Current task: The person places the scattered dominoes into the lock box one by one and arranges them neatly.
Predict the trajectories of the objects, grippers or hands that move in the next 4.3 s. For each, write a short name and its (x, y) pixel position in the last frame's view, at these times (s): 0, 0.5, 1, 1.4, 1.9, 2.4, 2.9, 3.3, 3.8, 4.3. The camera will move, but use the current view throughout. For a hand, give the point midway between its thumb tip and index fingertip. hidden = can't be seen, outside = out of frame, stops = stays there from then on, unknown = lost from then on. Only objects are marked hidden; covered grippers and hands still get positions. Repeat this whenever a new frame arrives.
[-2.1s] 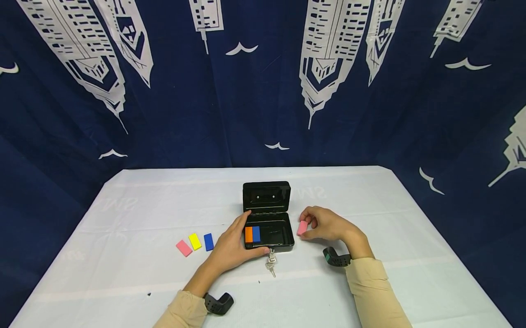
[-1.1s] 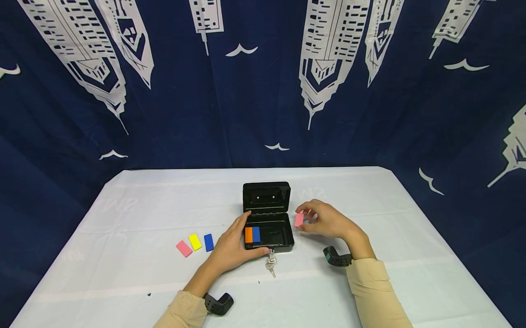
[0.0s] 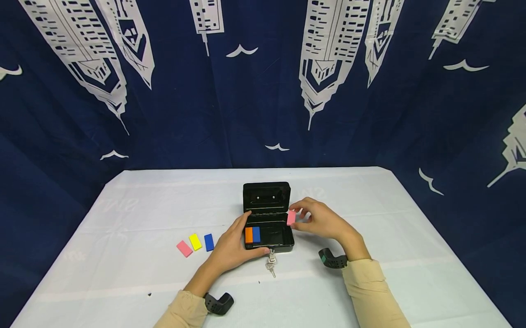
pink domino: (291, 218) (286, 219) (280, 221) (276, 221) (271, 225) (267, 230) (265, 233) stops
right hand: (297, 219) (291, 220) (285, 222) (281, 222) (276, 227) (273, 230) (271, 233) stops

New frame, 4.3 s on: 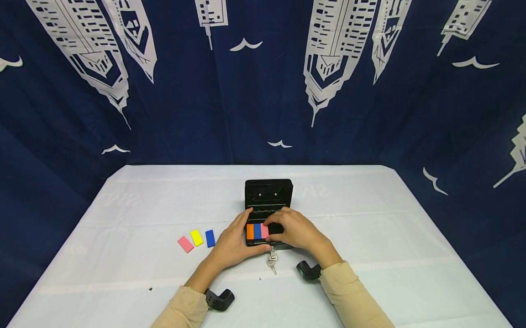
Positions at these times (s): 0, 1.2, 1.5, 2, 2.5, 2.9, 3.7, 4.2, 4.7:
left hand: (267, 226) (266, 226) (266, 226) (266, 226) (266, 227) (267, 227) (244, 218) (210, 234) (201, 241)
right hand: (271, 232) (273, 226) (277, 220) (284, 217) (282, 221) (280, 225) stops

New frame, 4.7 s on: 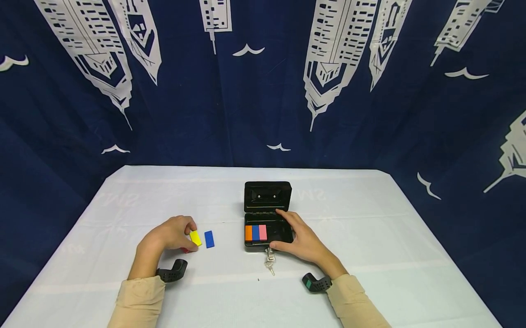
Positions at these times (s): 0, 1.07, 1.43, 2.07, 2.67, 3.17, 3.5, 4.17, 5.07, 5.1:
yellow domino: (196, 238) (211, 225) (221, 222) (236, 222) (245, 224) (250, 226) (252, 226) (261, 237) stops
left hand: (201, 242) (217, 229) (227, 224) (242, 225) (252, 226) (256, 229) (258, 228) (267, 228) (266, 236) (266, 236)

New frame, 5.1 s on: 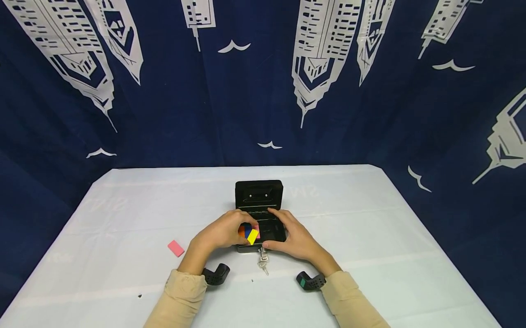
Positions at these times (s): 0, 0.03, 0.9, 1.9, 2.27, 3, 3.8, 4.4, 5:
yellow domino: (253, 236) (253, 236) (260, 230) (280, 230) stops
left hand: (259, 236) (258, 236) (268, 230) (288, 230) (288, 230) (287, 230) (273, 224) (250, 219) (223, 227)

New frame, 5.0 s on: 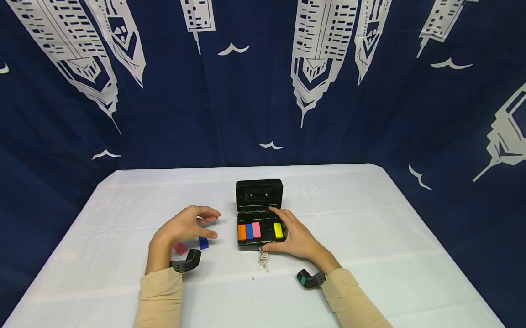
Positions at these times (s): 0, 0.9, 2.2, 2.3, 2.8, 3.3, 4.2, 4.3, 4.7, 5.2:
blue domino: (204, 242) (204, 237) (216, 217) (218, 215) (235, 213) (249, 214) (266, 223) (267, 224) (271, 229) (271, 230)
left hand: (225, 226) (209, 236) (223, 219) (225, 218) (241, 215) (256, 216) (272, 225) (273, 226) (275, 229) (275, 230)

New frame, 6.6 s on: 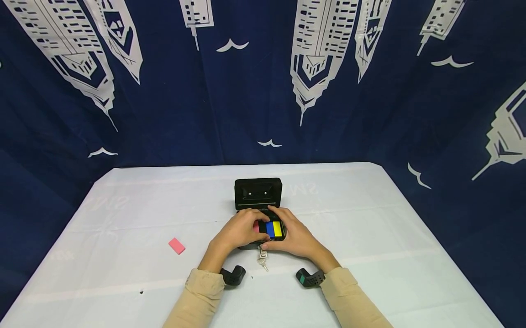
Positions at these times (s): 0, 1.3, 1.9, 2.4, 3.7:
left hand: (275, 229) (251, 221) (231, 218) (213, 221) (190, 240)

